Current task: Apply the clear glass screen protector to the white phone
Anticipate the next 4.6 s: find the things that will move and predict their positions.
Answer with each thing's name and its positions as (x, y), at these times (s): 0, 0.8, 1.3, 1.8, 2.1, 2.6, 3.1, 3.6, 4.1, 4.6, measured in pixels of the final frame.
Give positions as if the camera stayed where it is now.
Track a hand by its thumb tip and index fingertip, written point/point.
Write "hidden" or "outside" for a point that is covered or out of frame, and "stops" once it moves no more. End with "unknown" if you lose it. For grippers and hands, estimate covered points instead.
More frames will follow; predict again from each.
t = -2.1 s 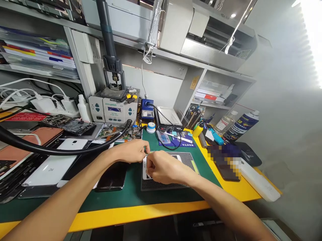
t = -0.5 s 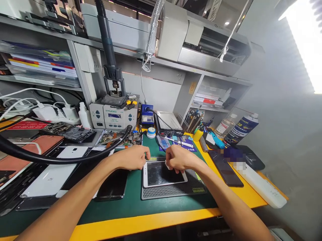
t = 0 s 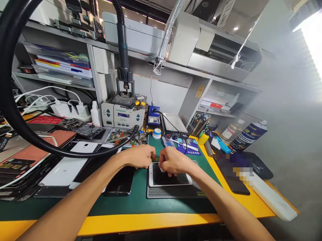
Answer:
small white cleaning wipe: (160, 167) (162, 171) hidden hidden hidden (163, 161) hidden hidden hidden (180, 164)
left hand: (147, 164)/(153, 162) (148, 164)/(154, 161) (145, 165)/(151, 161) (147, 164)/(153, 160) (146, 164)/(151, 160) (148, 164)/(154, 159) (146, 164)/(152, 161) (149, 165)/(151, 164) (154, 165)/(151, 164) (155, 165)/(151, 164)
right hand: (167, 170)/(163, 168) (165, 169)/(165, 173) (156, 164)/(154, 168) (159, 169)/(160, 171) (157, 166)/(156, 166) (165, 160)/(164, 161) (156, 164)/(157, 167) (161, 165)/(158, 165) (170, 168)/(166, 166) (184, 167)/(182, 166)

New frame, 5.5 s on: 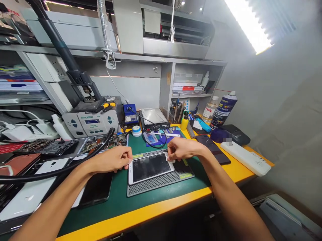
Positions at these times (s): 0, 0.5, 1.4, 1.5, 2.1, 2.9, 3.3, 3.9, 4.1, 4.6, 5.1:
small white cleaning wipe: (169, 158) (169, 163) (141, 176) (138, 177) (157, 160) (159, 170) (135, 177) (133, 178) (127, 169) (135, 164) (141, 160)
left hand: (132, 163)/(129, 163) (129, 165)/(129, 163) (126, 166)/(129, 163) (126, 166)/(129, 163) (126, 167)/(129, 163) (127, 166)/(129, 164) (125, 167)/(129, 164) (136, 164)/(134, 163) stops
right hand: (170, 161)/(173, 159) (170, 164)/(170, 164) (148, 175)/(147, 179) (146, 176)/(145, 180) (154, 160)/(160, 162) (164, 171)/(163, 173) (145, 182)/(141, 184) (138, 171)/(140, 176) (139, 175)/(135, 180) (133, 162)/(133, 166) (144, 159)/(146, 161)

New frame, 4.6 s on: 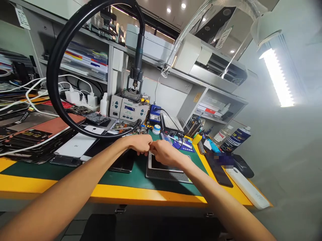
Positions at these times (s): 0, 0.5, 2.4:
small white cleaning wipe: (156, 154) (160, 153) (187, 155)
right hand: (155, 152)/(153, 156) (162, 153)/(164, 156) (191, 156)/(188, 157)

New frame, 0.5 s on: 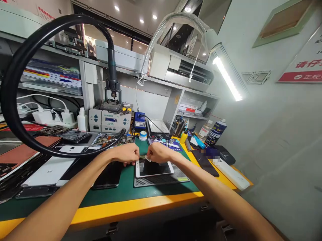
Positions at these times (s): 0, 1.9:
small white cleaning wipe: (147, 159) (174, 155)
right hand: (149, 158)/(152, 161) (178, 155)/(175, 157)

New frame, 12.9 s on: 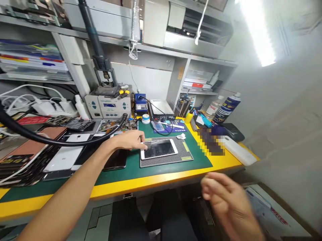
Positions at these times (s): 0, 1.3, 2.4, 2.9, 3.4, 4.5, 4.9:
left hand: (147, 148)/(142, 143) (159, 153)/(155, 154) (69, 223)/(61, 236) outside outside (136, 232)/(141, 233) (134, 238)/(140, 240)
right hand: (207, 183)/(203, 178) (187, 187)/(178, 177) (185, 203)/(173, 196) (168, 199)/(159, 197) (158, 212)/(154, 203) (142, 233)/(146, 223) (140, 236)/(142, 235)

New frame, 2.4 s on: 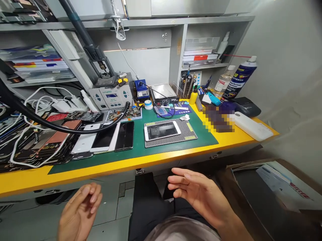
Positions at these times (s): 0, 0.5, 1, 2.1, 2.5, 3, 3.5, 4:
left hand: (93, 187)/(90, 195) (46, 220)/(53, 217) (61, 207)/(67, 206) (143, 195)/(147, 196) (141, 199)/(146, 200) unknown
right hand: (184, 174)/(173, 170) (168, 171)/(162, 170) (159, 181)/(158, 175) (144, 194)/(149, 189) (143, 196)/(146, 197) (160, 179)/(159, 179) (181, 90)/(181, 102) (168, 112)/(172, 117)

